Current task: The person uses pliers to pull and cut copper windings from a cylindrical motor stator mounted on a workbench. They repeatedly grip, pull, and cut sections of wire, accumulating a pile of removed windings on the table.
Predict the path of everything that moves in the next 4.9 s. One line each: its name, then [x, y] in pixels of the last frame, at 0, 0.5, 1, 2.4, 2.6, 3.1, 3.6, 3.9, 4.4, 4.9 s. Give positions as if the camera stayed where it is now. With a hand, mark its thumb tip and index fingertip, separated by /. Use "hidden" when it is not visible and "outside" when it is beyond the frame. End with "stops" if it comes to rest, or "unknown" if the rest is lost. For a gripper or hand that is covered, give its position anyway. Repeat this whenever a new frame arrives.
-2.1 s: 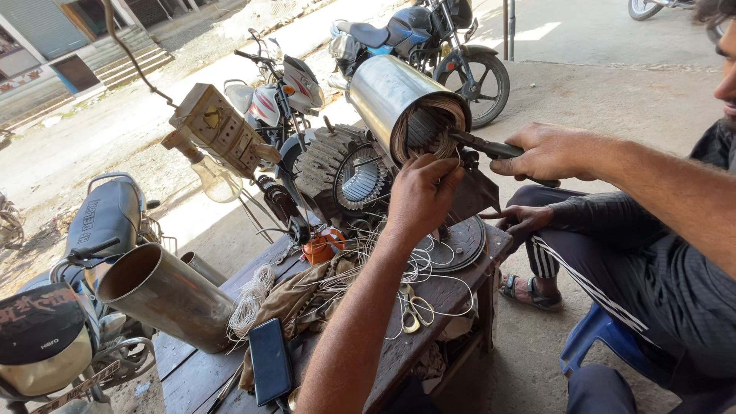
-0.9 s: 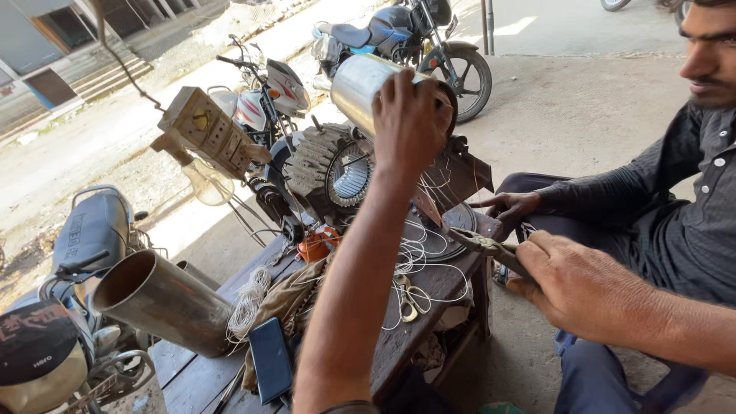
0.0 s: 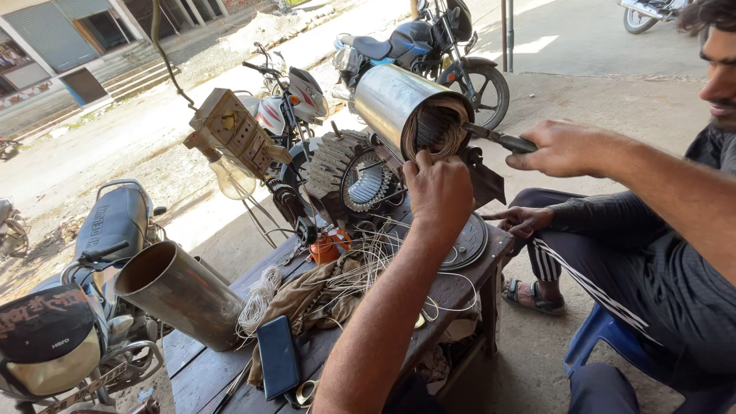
dark-handled pliers: [506, 141] [500, 146] [497, 151] [542, 178] [506, 159] [496, 154] [494, 190] [496, 190] [513, 151] [496, 160]
left hand: [458, 187]/[448, 177] [479, 174]/[477, 169] [482, 147]/[465, 144] [461, 150]/[449, 146] [458, 160]/[448, 151] [474, 92]/[458, 77] [463, 93]/[432, 90] [461, 97]/[434, 81] [452, 150]/[437, 147] [449, 157]/[444, 151]
right hand: [508, 164]/[529, 170] [498, 161]/[516, 169] [491, 166]/[507, 175] [554, 208]/[556, 202] [520, 186]/[517, 184] [509, 182]/[507, 181] [500, 216]/[499, 214] [505, 216]/[506, 196] [525, 187]/[522, 178] [508, 183]/[503, 182]

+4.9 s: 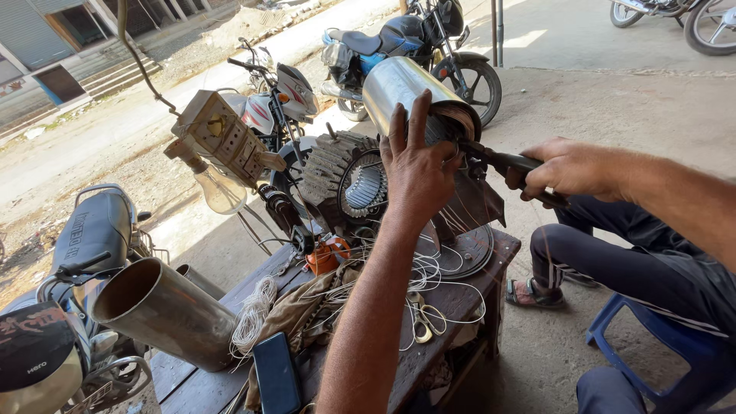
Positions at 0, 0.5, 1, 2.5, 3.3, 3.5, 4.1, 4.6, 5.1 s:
dark-handled pliers: [508, 164] [503, 173] [505, 167] [501, 238] [545, 248] [581, 226] [511, 168] [517, 198] [585, 311]
left hand: [459, 162]/[453, 156] [457, 166]/[453, 157] [455, 145]/[439, 127] [465, 127]/[456, 91] [465, 177]/[463, 178] [477, 194]/[475, 188] [474, 191]/[472, 180] [476, 224]/[479, 226] [467, 169]/[461, 152]
right hand: [523, 190]/[516, 187] [521, 194]/[511, 192] [514, 194]/[512, 188] [531, 274]/[532, 255] [547, 274]/[552, 273] [578, 252]/[573, 244] [513, 186]/[513, 192] [521, 228]/[542, 242] [595, 346]/[611, 329]

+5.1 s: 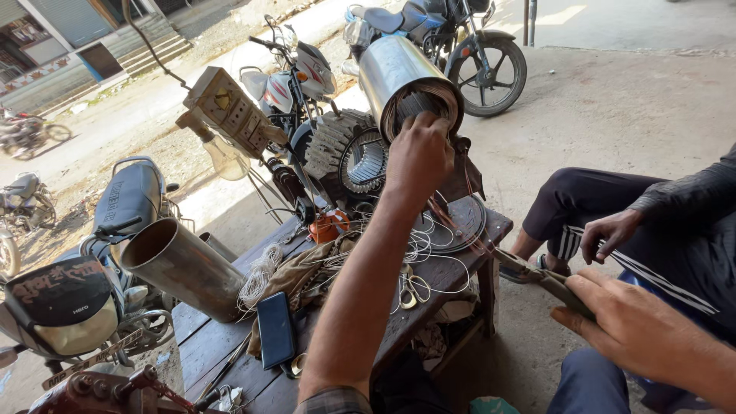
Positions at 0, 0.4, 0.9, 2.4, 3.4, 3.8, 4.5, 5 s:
dark-handled pliers: [550, 283] [549, 262] [499, 149] [485, 163] [502, 143] [495, 157] [480, 154] [480, 149]
left hand: [450, 146]/[445, 130] [441, 125]/[438, 128] [448, 155]/[434, 138] [434, 166]/[431, 160] [418, 138]/[429, 79] [424, 145]/[427, 76] [418, 142]/[425, 82] [422, 139]/[418, 76]
right hand: [552, 313]/[574, 301] [550, 290]/[554, 273] [502, 167]/[511, 176] [509, 173]/[506, 160] [507, 179]/[501, 167] [505, 186]/[496, 172] [496, 187]/[486, 173] [496, 178]/[490, 173]

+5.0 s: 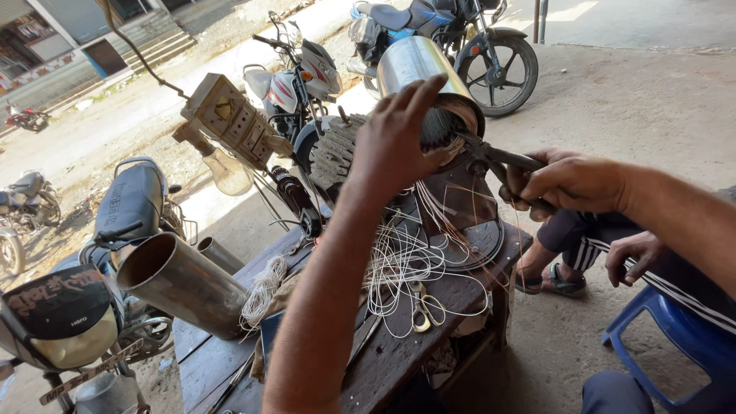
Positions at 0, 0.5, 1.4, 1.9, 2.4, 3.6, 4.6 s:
dark-handled pliers: [506, 164] [512, 158] [514, 143] [508, 153] [501, 124] [537, 159] [535, 158]
shiny cylindrical motor stator with copper windings: [429, 91] [430, 98] [434, 127] [423, 141] [428, 131] [441, 125] [450, 122]
left hand: [442, 153]/[440, 84] [430, 110]/[458, 80] [439, 66]/[416, 66] [438, 81]/[413, 75] [433, 77]/[405, 71] [456, 57]/[434, 50] [461, 55]/[442, 45]
right hand: [524, 197]/[516, 190] [537, 180]/[530, 162] [530, 152]/[526, 128] [523, 161]/[523, 137] [478, 133]/[497, 103] [552, 175]/[551, 167] [552, 171]/[556, 162]

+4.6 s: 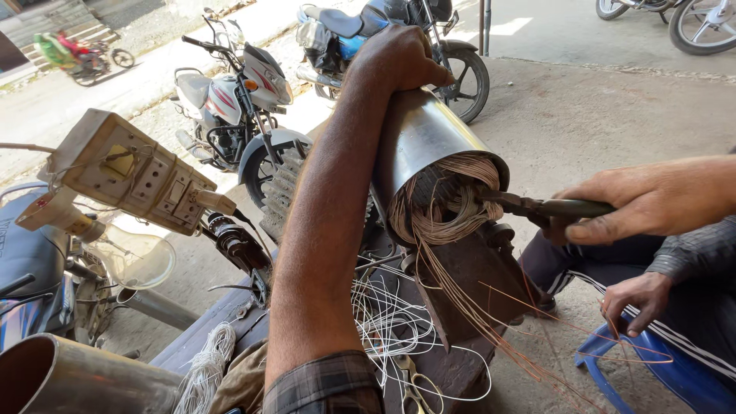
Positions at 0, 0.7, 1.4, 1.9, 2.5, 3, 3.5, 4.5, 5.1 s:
dark-handled pliers: [543, 210] [548, 205] [529, 207] [520, 207] [529, 220] [510, 239] [473, 306] hidden hidden
shiny cylindrical motor stator with copper windings: [435, 161] [435, 163] [438, 169] [434, 162] [428, 145] [423, 147] [427, 154] [412, 167] [412, 169]
right hand: [572, 233]/[563, 213] [594, 233]/[572, 203] [528, 207]/[536, 179] [490, 201]/[512, 173] [536, 247]/[560, 227] [554, 268]/[561, 246] [477, 327]/[488, 327] [348, 178]/[372, 130] [366, 138]/[396, 116]

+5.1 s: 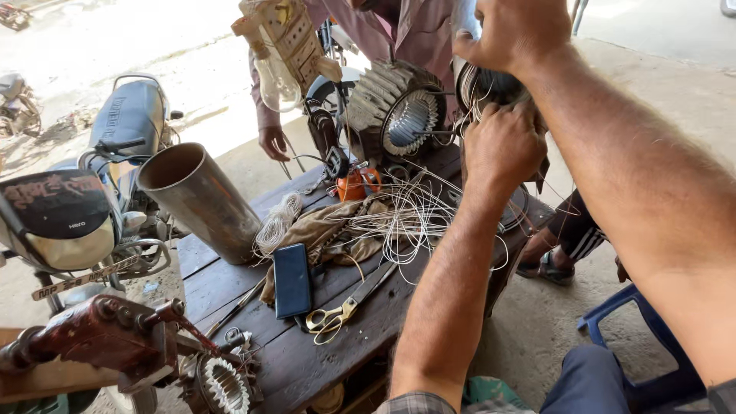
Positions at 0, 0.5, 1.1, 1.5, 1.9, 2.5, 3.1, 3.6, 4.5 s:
dark-handled pliers: hidden hidden hidden hidden hidden [478, 261] [499, 238] [547, 157] [556, 122]
shiny cylindrical motor stator with copper windings: [497, 52] [508, 50] [508, 68] [508, 68] [508, 68] [517, 34] [508, 39] [500, 43] [496, 45]
rusty metal swivel stand: [534, 170] [534, 170] [534, 170] [534, 170] [534, 170] [545, 144] [536, 146] [538, 121] [525, 118]
left hand: [530, 122]/[529, 112] [542, 132]/[528, 118] [506, 182]/[496, 143] [557, 206]/[527, 155] [590, 216]/[587, 154] [504, 92]/[570, 57] [518, 113]/[580, 24] [581, 76]/outside [515, 43]/[484, 9]
right hand: [461, 34]/[490, 19] [475, 29]/[495, 20] [459, 224]/[470, 206] [460, 211]/[473, 195] [480, 215]/[493, 199] [470, 279]/[471, 289] [486, 270]/[475, 255] [528, 200]/[519, 169] [543, 159]/[539, 145]

